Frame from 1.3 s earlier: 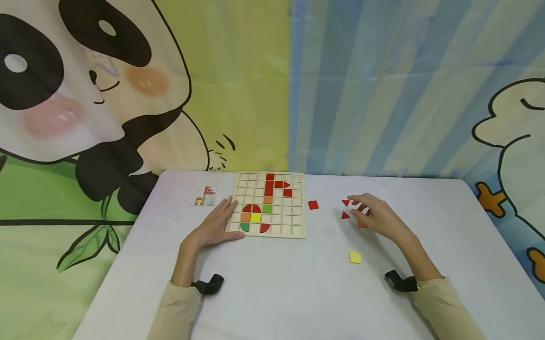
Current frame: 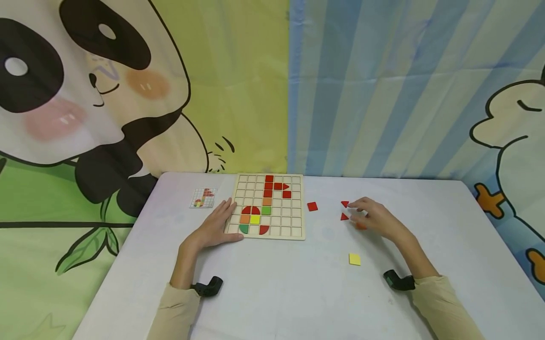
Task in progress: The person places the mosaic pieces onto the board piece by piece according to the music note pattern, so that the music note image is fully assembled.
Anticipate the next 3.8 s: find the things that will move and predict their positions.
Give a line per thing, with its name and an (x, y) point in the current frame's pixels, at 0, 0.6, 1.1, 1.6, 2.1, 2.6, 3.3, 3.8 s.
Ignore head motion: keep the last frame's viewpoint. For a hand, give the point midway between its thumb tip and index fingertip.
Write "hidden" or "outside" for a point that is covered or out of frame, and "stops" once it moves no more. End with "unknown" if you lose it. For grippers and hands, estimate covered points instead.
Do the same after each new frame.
small red triangle tile: (344, 217) (346, 223) (347, 221) (348, 222) (349, 221) (329, 212) (295, 193) (294, 193)
right hand: (348, 216) (344, 230) (342, 228) (343, 229) (342, 228) (324, 217) (291, 198) (291, 197)

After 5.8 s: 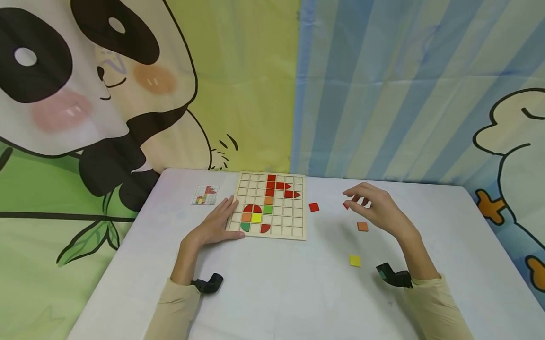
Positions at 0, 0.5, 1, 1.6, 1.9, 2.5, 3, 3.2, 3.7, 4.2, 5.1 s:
small red triangle tile: (346, 205) (346, 205) (346, 205) (346, 205) (347, 209) (348, 209) (343, 204) (321, 193) (285, 176) (279, 176) (278, 177)
right hand: (344, 203) (352, 199) (349, 205) (344, 210) (345, 215) (347, 215) (337, 209) (315, 197) (279, 180) (275, 178) (275, 179)

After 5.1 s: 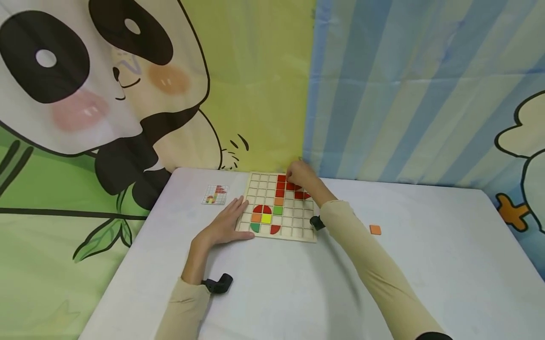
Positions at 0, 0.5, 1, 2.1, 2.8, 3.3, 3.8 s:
yellow square tile: (367, 265) (367, 265) (367, 265) (368, 263) (355, 249) (293, 231) (266, 227)
right hand: (285, 179) (306, 204) (343, 218) (362, 266) (351, 253) (289, 235) (261, 232)

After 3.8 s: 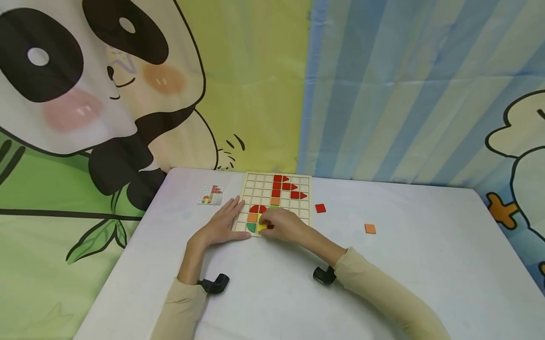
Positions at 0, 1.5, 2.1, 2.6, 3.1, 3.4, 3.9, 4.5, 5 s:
red square tile: (320, 208) (320, 208) (320, 208) (320, 208) (320, 208) (320, 208) (320, 208) (320, 206) (290, 193)
right hand: (258, 232) (286, 227) (341, 214) (361, 222) (365, 227) (359, 226) (322, 215) (315, 209) (285, 197)

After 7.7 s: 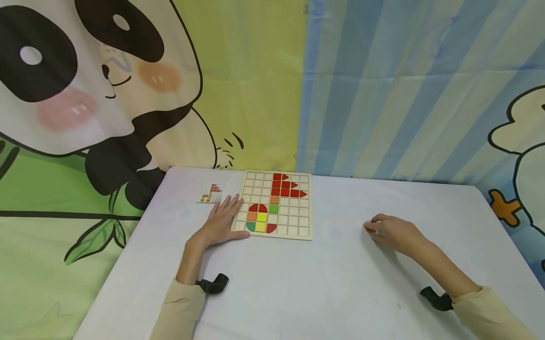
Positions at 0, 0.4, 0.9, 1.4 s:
orange square tile: (370, 228) (366, 226) (301, 223) (276, 218)
right hand: (367, 235) (363, 233) (300, 227) (272, 223)

